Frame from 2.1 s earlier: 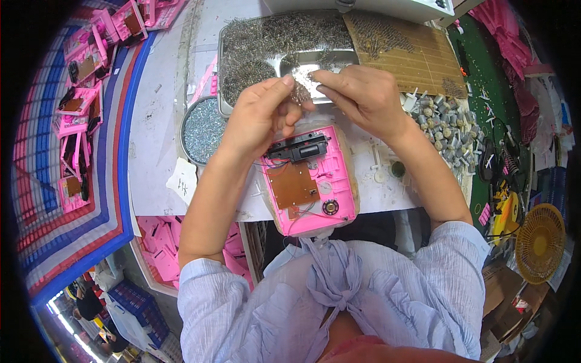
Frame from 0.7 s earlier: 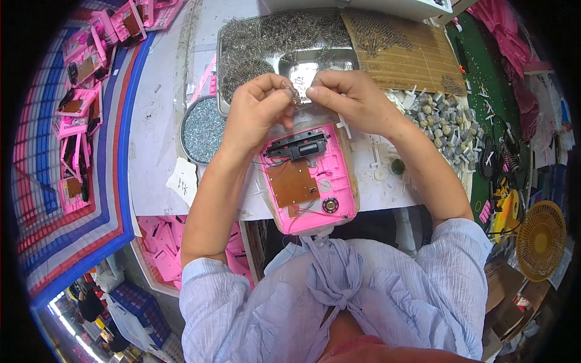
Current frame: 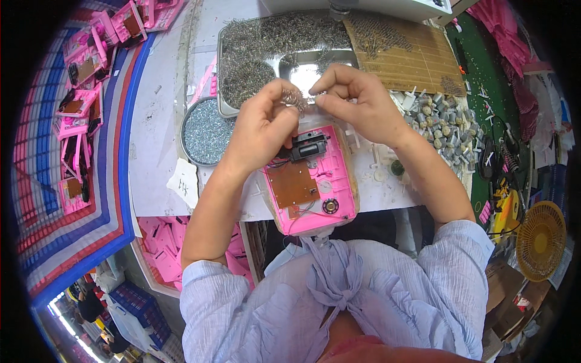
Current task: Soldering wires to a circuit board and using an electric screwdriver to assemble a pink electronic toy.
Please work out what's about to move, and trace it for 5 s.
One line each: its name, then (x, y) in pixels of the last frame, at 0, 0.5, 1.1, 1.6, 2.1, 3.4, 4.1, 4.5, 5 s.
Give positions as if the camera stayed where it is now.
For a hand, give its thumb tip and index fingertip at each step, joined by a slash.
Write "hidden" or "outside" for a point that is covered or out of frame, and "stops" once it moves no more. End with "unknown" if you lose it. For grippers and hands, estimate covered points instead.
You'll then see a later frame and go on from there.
tangled clump of small metal springs: (296, 103) (290, 100) (280, 91) (289, 103) (291, 108) (281, 110) (284, 96) (275, 89) (271, 95)
left hand: (296, 110)/(304, 106) (302, 102)/(303, 101) (290, 93)/(294, 95) (300, 106)/(298, 110) (298, 104)/(303, 118) (286, 95)/(281, 118) (291, 90)/(292, 105) (284, 88)/(287, 83) (284, 89)/(280, 81)
right hand: (319, 102)/(315, 95) (305, 89)/(313, 103) (308, 87)/(314, 76) (294, 92)/(315, 103) (302, 93)/(307, 103) (312, 105)/(307, 96) (306, 86)/(314, 76) (293, 87)/(303, 107) (300, 80)/(300, 89)

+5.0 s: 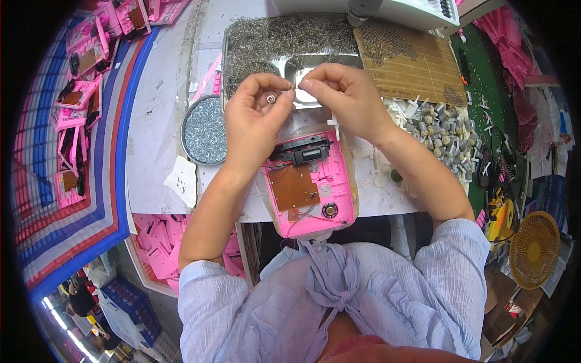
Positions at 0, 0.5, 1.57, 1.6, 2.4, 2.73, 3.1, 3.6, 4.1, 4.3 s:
tangled clump of small metal springs: (277, 96) (298, 117) (304, 118) (304, 117) (307, 112) (303, 112) (302, 108) (291, 99) (284, 91) (288, 95)
white cross-shaped plastic part: (335, 123) hidden (341, 139) (341, 139) (338, 139) (342, 136) (347, 133) (340, 116) (331, 124) (322, 126)
left hand: (291, 91)/(287, 83) (299, 105)/(307, 111) (298, 115)/(304, 108) (298, 115)/(305, 109) (297, 106)/(305, 105) (300, 108)/(306, 106) (300, 108)/(305, 106) (284, 97)/(293, 94) (289, 94)/(286, 80) (292, 100)/(290, 88)
right hand: (308, 84)/(306, 92) (322, 105)/(315, 99) (311, 112)/(318, 110) (313, 113)/(319, 107) (313, 118)/(317, 109) (323, 111)/(324, 103) (306, 91)/(327, 122) (315, 90)/(317, 75) (304, 88)/(300, 109) (303, 94)/(310, 105)

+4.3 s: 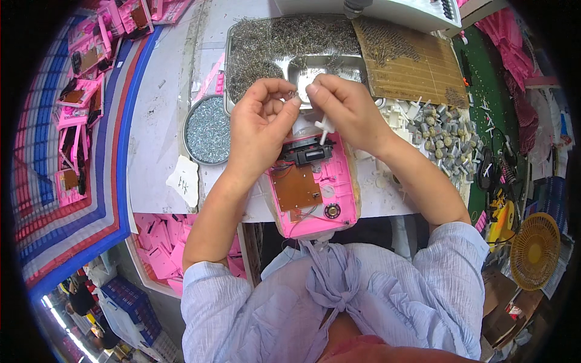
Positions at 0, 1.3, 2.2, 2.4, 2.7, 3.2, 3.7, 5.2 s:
tangled clump of small metal springs: (290, 95) (298, 130) (298, 103) (293, 102) (297, 102) (306, 123) (316, 133) (318, 150)
white cross-shaped plastic part: (325, 127) hidden hidden hidden (341, 140) (345, 150) (352, 148) hidden
left hand: (295, 101)/(293, 89) (300, 121)/(305, 130) (297, 97)/(298, 97) (291, 98)/(295, 90) (304, 112)/(299, 92) (303, 126)/(312, 127) (310, 140)/(305, 130) (313, 150)/(313, 154)
right hand: (306, 94)/(313, 105) (323, 123)/(329, 114) (303, 91)/(309, 93) (305, 95)/(315, 91) (304, 103)/(315, 118) (311, 118)/(321, 120) (304, 112)/(326, 140) (325, 144)/(329, 144)

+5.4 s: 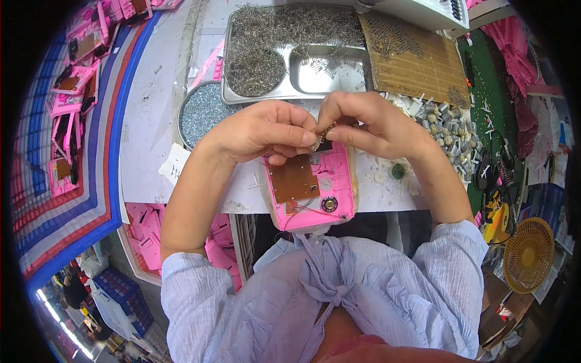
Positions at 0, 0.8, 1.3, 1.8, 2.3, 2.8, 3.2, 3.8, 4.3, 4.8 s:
tangled clump of small metal springs: (320, 138) (316, 141) (292, 109) (303, 115) (312, 129) (312, 135) (314, 133) (298, 97) (318, 49) (322, 68)
white cross-shaped plastic part: hidden hidden (350, 134) (336, 144) hidden hidden hidden hidden (348, 82) hidden
left hand: (314, 139)/(311, 148) (306, 142)/(303, 147) (295, 113)/(295, 95) (295, 122)/(297, 111) (303, 130)/(309, 128) (304, 133)/(309, 140) (308, 130)/(310, 140) (294, 91)/(303, 96) (312, 49)/(310, 57) (317, 60)/(311, 92)
right hand: (328, 137)/(329, 129) (325, 148)/(326, 140) (307, 95)/(316, 111) (310, 115)/(320, 121) (323, 127)/(324, 116) (319, 126)/(321, 125) (321, 121)/(335, 136) (317, 81)/(315, 74) (325, 41)/(328, 59) (339, 84)/(336, 75)

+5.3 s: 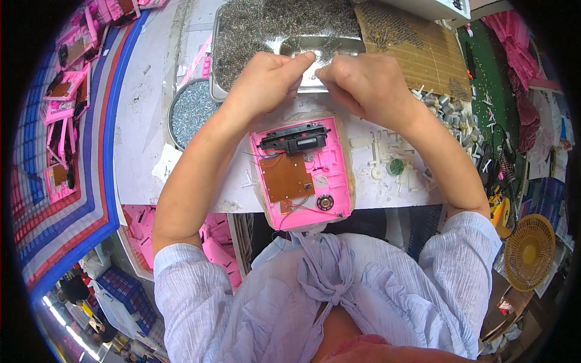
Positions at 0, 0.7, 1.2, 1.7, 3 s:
left hand: (314, 56)/(293, 88) (317, 63)/(290, 94) (321, 69)/(316, 72) (312, 69)/(284, 84) (319, 41)/(310, 33)
right hand: (328, 82)/(324, 74) (330, 95)/(319, 86) (336, 74)/(334, 67) (341, 82)/(331, 71) (384, 67)/(378, 60)

